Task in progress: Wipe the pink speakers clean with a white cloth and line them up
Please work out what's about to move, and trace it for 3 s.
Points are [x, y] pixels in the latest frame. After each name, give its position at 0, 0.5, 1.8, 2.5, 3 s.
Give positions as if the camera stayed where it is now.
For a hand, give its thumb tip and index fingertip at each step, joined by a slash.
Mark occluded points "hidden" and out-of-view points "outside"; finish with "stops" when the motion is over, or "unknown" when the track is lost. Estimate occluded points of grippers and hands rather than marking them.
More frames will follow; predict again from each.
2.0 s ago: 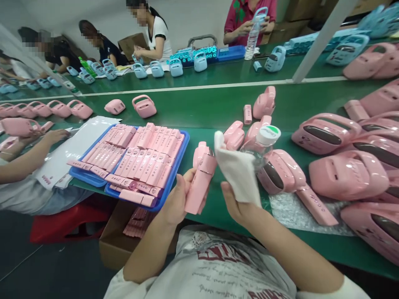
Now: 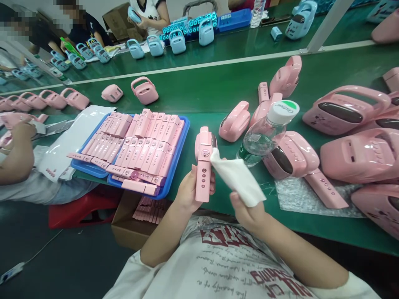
white cloth: [239, 179] [226, 186] [225, 184] [235, 179] [247, 180]
pink toy microphone: [203, 174] [187, 154] hidden [221, 89] [221, 89]
pink speaker with handle: [203, 141] [203, 141] hidden [235, 78] [235, 78]
pink speaker with handle: [234, 121] [234, 121] [234, 121] [216, 132] [203, 180]
left hand: [198, 164]/[211, 174] [204, 160]/[191, 154] unknown
right hand: [227, 190]/[220, 168] [229, 197]/[217, 194] [217, 191]/[219, 192] [255, 163]/[235, 168] [259, 172]/[250, 169]

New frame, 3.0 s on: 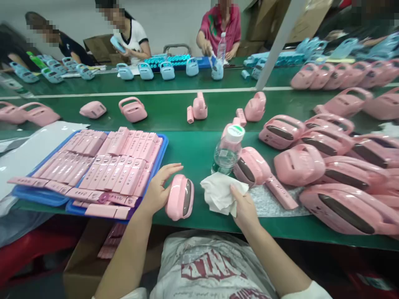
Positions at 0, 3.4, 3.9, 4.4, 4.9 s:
white cloth: [221, 193] [217, 194] [209, 180] [210, 182] [217, 179]
pink speaker with handle: [180, 197] [185, 198] [193, 175] [188, 177] [188, 177]
left hand: [178, 181]/[182, 171] [158, 197]/[176, 181] [196, 194]/[194, 175] [141, 179]/[134, 175] [155, 186]/[169, 179]
right hand: [229, 184]/[224, 182] [206, 210]/[198, 190] [199, 190]/[199, 175] [203, 191]/[200, 177] [209, 197]/[203, 180]

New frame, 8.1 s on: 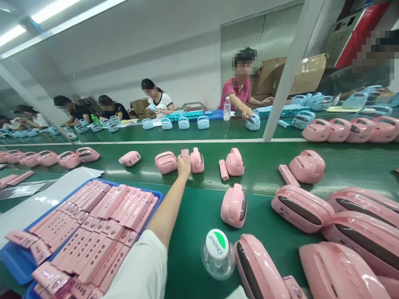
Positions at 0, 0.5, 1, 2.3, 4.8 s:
white cloth: hidden hidden [361, 298] [211, 283] outside
clear plastic bottle: [218, 255] [218, 255] [218, 255] [175, 255] [226, 230]
pink speaker with handle: [166, 163] [164, 162] [173, 184] hidden hidden

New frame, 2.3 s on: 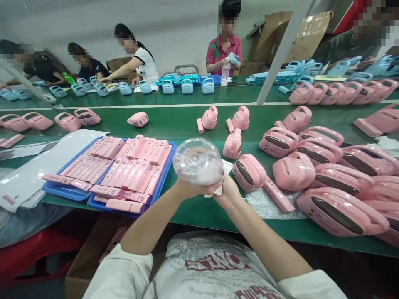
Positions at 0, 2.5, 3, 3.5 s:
white cloth: [222, 176] [190, 194] [190, 188] [219, 188]
clear plastic bottle: [198, 164] [229, 152] stops
pink speaker with handle: hidden hidden [194, 182] [199, 204]
right hand: [214, 161]/[208, 160] [189, 208]/[178, 194] [193, 201]/[186, 182] [216, 199]/[206, 199]

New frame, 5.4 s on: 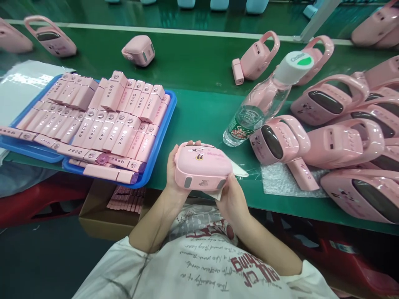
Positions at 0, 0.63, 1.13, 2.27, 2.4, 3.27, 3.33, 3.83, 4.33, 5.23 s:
white cloth: [233, 170] [236, 155] [202, 166] [216, 162] [217, 162] [218, 127] [251, 122] [261, 127] [209, 192] [211, 168]
pink speaker with handle: [201, 167] [205, 169] [189, 150] [189, 100] stops
pink toy microphone: hidden hidden hidden hidden [155, 97] [201, 168] [210, 156] [212, 152] [203, 143] [198, 133]
left hand: [179, 143]/[191, 145] [203, 192]/[190, 149] [198, 165]/[172, 141] [157, 107]/[151, 100] [162, 111]/[156, 103] [191, 134]/[213, 149] [206, 152]/[212, 154] [210, 142]/[218, 154] [191, 129]/[208, 151] [194, 125]/[204, 137]
right hand: [230, 170]/[212, 156] [209, 182]/[217, 144] [209, 181]/[198, 166] [221, 171]/[208, 157] [221, 170]/[210, 160] [219, 156]/[206, 138] [250, 134]/[233, 120] [271, 132]/[245, 125] [219, 218]/[196, 199] [212, 193]/[195, 172]

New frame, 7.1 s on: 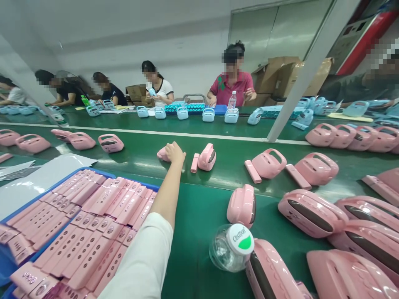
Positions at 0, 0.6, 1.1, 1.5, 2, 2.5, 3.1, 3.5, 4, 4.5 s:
white cloth: hidden hidden hidden [211, 227] [315, 231] outside outside outside [268, 192] outside
clear plastic bottle: [231, 248] [231, 248] [231, 248] [230, 261] outside [164, 291] [180, 256] outside [237, 240] [209, 269]
pink speaker with handle: [165, 154] [169, 155] [179, 236] outside hidden hidden hidden hidden outside outside
left hand: [184, 153]/[175, 145] [176, 151]/[167, 149] [182, 232]/[164, 207] [182, 285]/[160, 245] unknown

